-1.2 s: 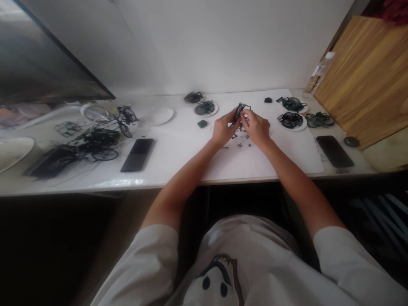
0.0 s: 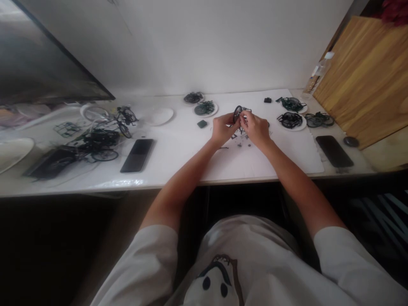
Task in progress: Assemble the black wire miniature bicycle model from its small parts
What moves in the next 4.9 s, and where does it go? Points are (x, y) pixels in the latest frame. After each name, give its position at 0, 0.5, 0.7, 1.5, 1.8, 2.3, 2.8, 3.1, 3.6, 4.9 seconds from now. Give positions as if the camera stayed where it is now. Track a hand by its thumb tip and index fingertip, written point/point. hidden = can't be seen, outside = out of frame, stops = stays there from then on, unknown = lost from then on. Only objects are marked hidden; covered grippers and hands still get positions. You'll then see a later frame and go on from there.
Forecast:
left hand: (239, 120)/(238, 122) (239, 120)/(239, 117) (238, 120)/(239, 115) (237, 120)/(238, 113) (239, 120)/(239, 116) (238, 120)/(238, 114) stops

